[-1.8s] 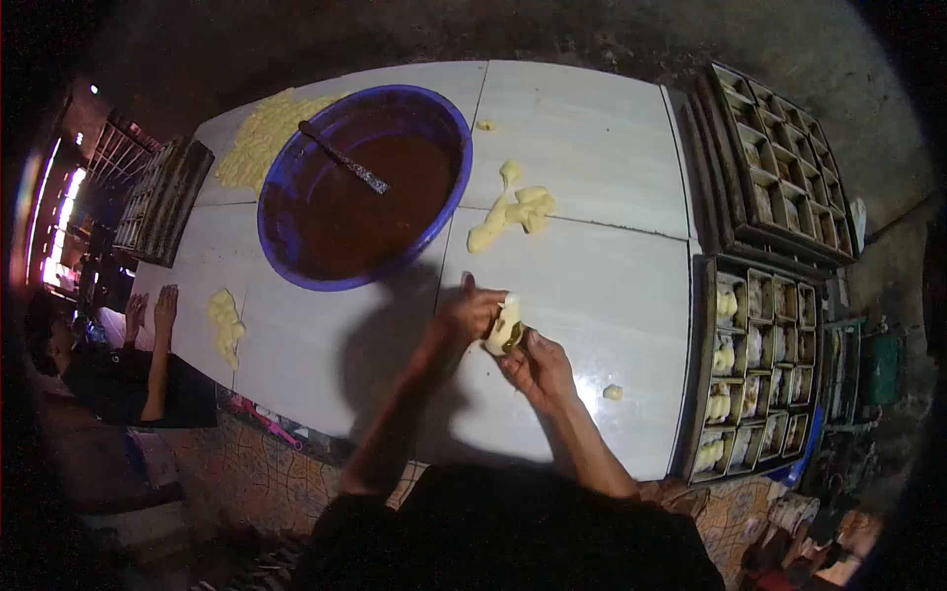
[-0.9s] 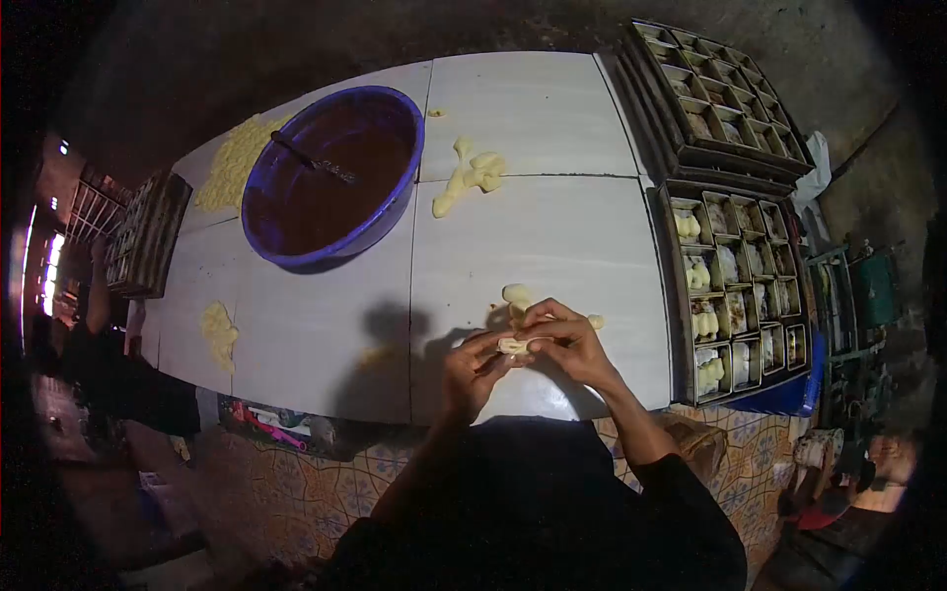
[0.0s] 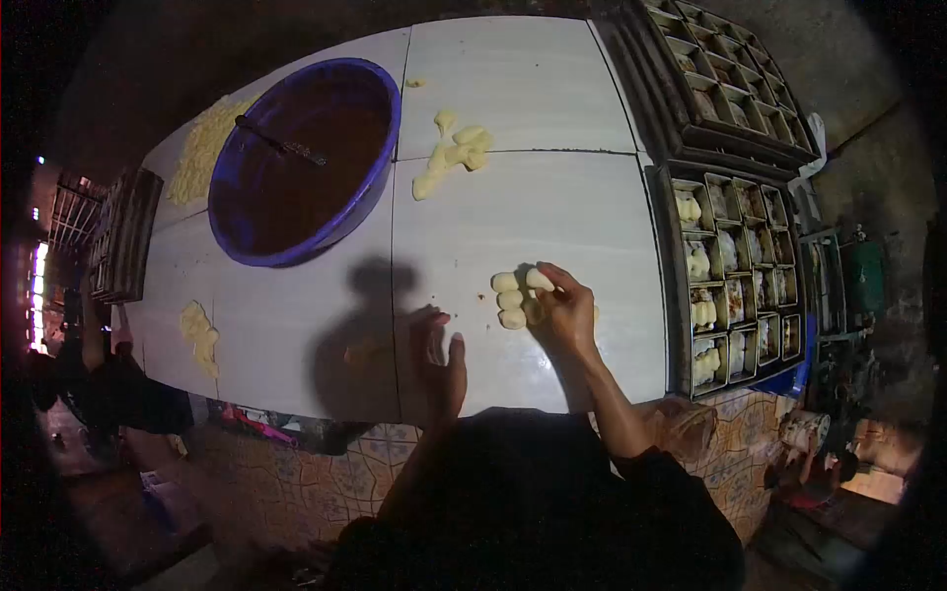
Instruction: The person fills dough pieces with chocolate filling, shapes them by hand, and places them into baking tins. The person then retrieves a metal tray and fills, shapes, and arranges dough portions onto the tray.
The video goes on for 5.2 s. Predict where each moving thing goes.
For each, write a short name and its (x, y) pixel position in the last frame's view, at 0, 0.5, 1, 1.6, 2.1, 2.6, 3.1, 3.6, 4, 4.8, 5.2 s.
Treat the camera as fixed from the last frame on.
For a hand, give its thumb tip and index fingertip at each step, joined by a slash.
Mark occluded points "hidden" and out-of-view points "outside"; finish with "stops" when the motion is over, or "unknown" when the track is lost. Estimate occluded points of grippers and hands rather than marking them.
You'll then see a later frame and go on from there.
pale dough piece: (363, 352) (363, 352) (388, 356) (460, 291) (351, 188) (445, 280) (484, 340) (491, 340) (497, 357) hidden hidden
row of three dough balls: (509, 300) (509, 300) (509, 300) (509, 300) (509, 300) (509, 300) (509, 300) (509, 300) (509, 300) (507, 302) (659, 267)
left hand: (459, 339)/(446, 321) (349, 396)/(349, 393) (379, 374)/(357, 352) (338, 315)/(441, 280) (347, 144)/(349, 177) (443, 296)/(432, 275) (477, 355)/(478, 327) (492, 355)/(488, 348) (490, 363)/(478, 339) (487, 306)/(474, 284) (525, 267)/(522, 249)
right hand: (536, 296)/(534, 271) (434, 332)/(406, 310) (385, 373)/(370, 343) (439, 333)/(437, 251) (469, 273)/(466, 241) (462, 290)/(459, 275) (500, 365)/(488, 351) (497, 351)/(491, 337) (492, 352)/(481, 314) (509, 339)/(489, 300) (658, 268)/(655, 246)

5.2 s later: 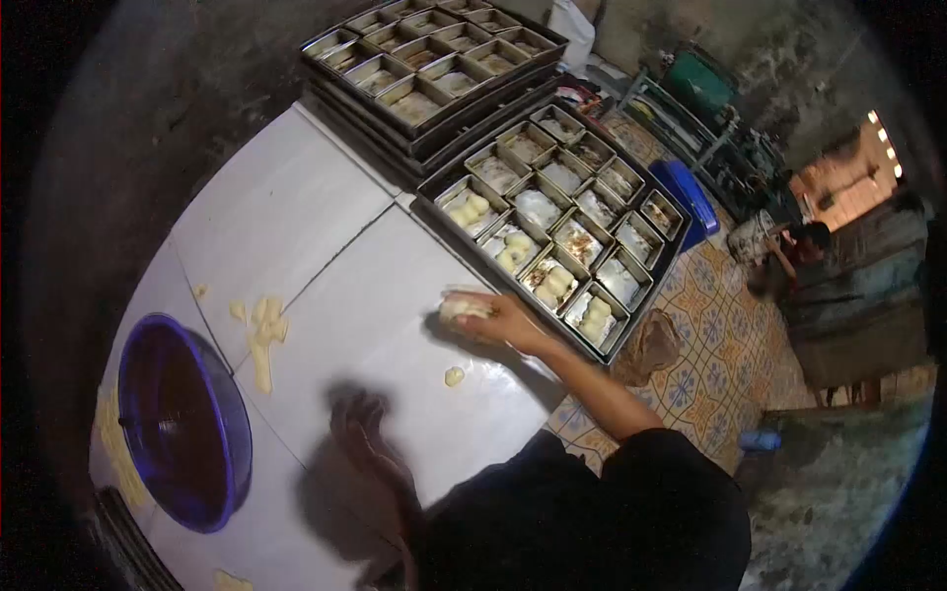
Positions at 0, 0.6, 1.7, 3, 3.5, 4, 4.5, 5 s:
filled dough ball: hidden hidden hidden (492, 308) (476, 327) (549, 284) (574, 238) (586, 240)
pale dough piece: hidden hidden hidden (479, 321) (468, 339) (543, 289) (567, 245) (576, 248)
row of three dough balls: (463, 309) (435, 318) (427, 347) (427, 347) (427, 347) (427, 347) (427, 347) (414, 334)
left hand: (350, 420)/(344, 398) (342, 427)/(343, 422) (380, 443)/(377, 438) stops
right hand: (457, 320)/(445, 295) (434, 343)/(416, 306) (465, 339)/(456, 303) (493, 351)/(495, 333) (468, 345)/(475, 306) (533, 299)/(540, 257) (581, 246)/(596, 223) (416, 355)/(411, 328)

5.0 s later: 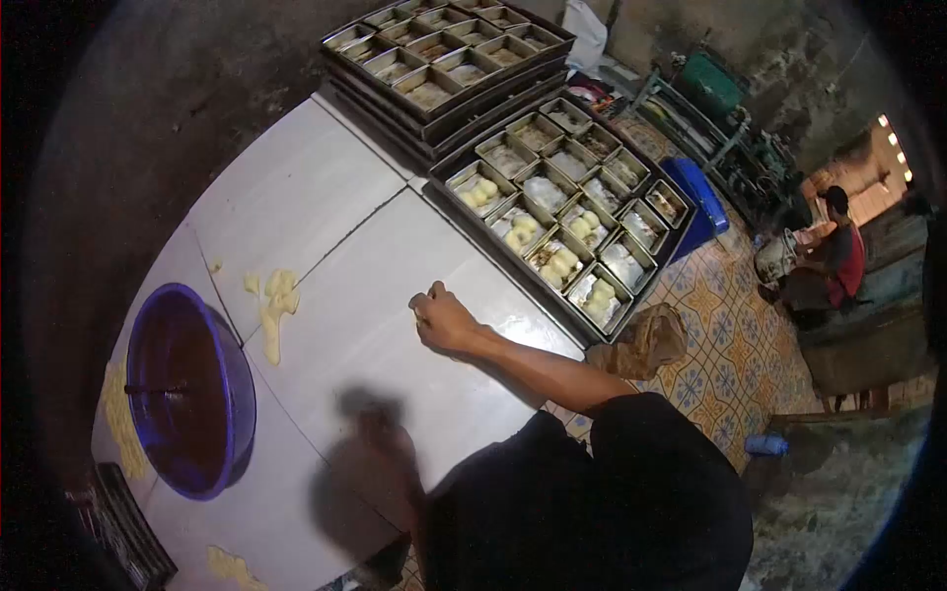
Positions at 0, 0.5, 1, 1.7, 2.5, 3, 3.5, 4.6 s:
row of three dough balls: (422, 307) (535, 182) (544, 191) stops
lump of dough: (281, 291) (281, 291) (281, 291) (281, 291) (279, 294) (423, 398) (409, 308) (409, 295)
strip of dough: (271, 337) (271, 337) (271, 337) (271, 337) (271, 337) (271, 337) (271, 337) (316, 390)
left hand: (381, 416)/(381, 411) (381, 412)/(383, 406) (382, 412)/(381, 404) (383, 415)/(385, 409) (375, 416)/(372, 410) (416, 408)/(390, 380) (364, 452)/(338, 443) (374, 434)/(361, 425)
right hand: (422, 327)/(419, 302) (542, 189)/(540, 150) (590, 241)/(571, 225) (583, 247)/(575, 226) (275, 303)/(274, 293) (411, 405)/(397, 394) (365, 356)/(355, 338) (306, 409)/(297, 383)

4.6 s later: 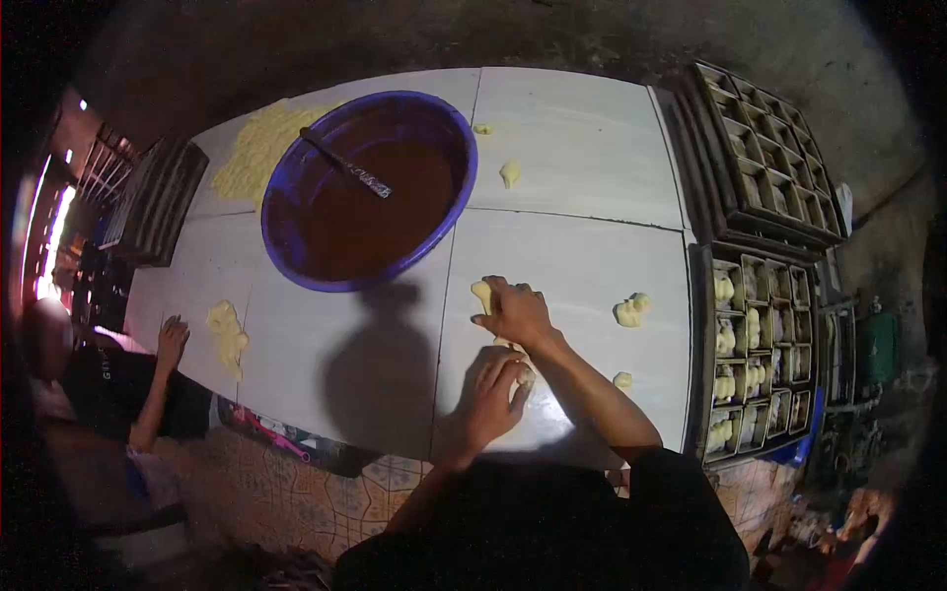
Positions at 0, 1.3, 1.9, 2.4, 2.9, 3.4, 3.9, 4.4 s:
strip of dough: (485, 300) (577, 308) stops
pale dough piece: hidden (496, 390) (539, 384) (514, 305) (435, 215) (531, 369) (555, 402) (552, 415)
left hand: (526, 383)/(524, 368) (455, 378)/(490, 361) (534, 392)/(529, 377) (399, 294)/(504, 280) (429, 201)/(433, 218) (524, 381)/(524, 358) (554, 424)/(555, 396) (551, 414)/(546, 394)
right hand: (484, 311)/(494, 285) (580, 354)/(586, 324) (540, 380)/(533, 366) (559, 396)/(546, 307) (541, 343)/(546, 302) (546, 371)/(543, 355) (570, 404)/(566, 398) (559, 407)/(562, 380)

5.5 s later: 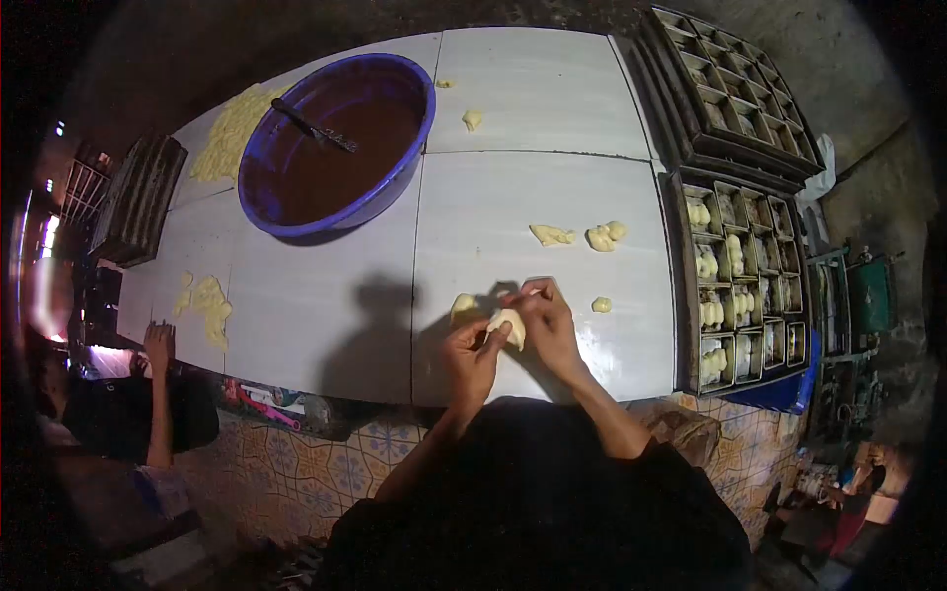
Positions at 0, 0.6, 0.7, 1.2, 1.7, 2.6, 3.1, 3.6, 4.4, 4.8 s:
strip of dough: (550, 235) (550, 235) (550, 235) (550, 235) (550, 235) (550, 235) (550, 235) (533, 234) (521, 262) (372, 185)
pale dough piece: (507, 327) (360, 170) (350, 161) (419, 216) (523, 321) (531, 346) (523, 282) stops
left hand: (506, 330)/(502, 320) (310, 160)/(356, 153) (336, 128)/(355, 149) (361, 176)/(411, 191) (514, 316)/(516, 306) (532, 335)/(522, 324) (502, 296)/(495, 266) (504, 285)/(486, 259) (391, 273)/(505, 244) (374, 135)/(374, 174)
right hand: (518, 301)/(504, 295) (520, 349)/(523, 305) (520, 328)/(526, 284) (515, 258)/(513, 241) (528, 309)/(526, 292) (534, 329)/(533, 312) (531, 294)/(521, 272) (533, 240)/(533, 235) (533, 280)/(503, 245) (522, 261)/(517, 228)

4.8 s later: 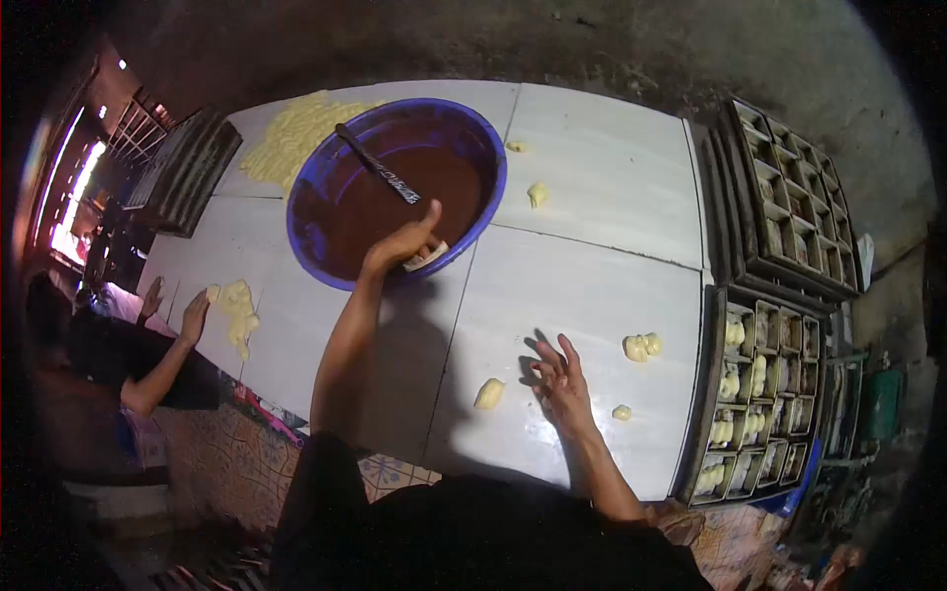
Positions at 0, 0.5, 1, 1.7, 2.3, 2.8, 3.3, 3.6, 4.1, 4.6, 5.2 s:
lump of dough: (641, 346) (641, 346) (641, 346) (641, 346) (641, 346) (648, 358) (570, 410) (560, 402) (435, 250) (534, 366) (554, 425)
strip of dough: (426, 256) (527, 366) (535, 417) (550, 436) (561, 371) stops
left hand: (437, 204)/(430, 242) (523, 374)/(517, 352) (529, 414)/(539, 403) (551, 429)/(544, 417) (552, 373)/(547, 336) (549, 394)/(556, 374) (566, 425)/(566, 410) (488, 389)/(551, 391) (438, 196)/(443, 244) (531, 382)/(529, 359) (553, 442)/(564, 424)
right hand: (560, 378)/(562, 334) (545, 372)/(537, 366) (538, 444)/(539, 427) (557, 427)/(558, 415) (573, 380)/(563, 359) (664, 360)/(667, 352) (609, 397)/(580, 383) (546, 431)/(540, 372) (546, 397)/(568, 337) (545, 387)/(545, 373) (573, 433)/(573, 424)

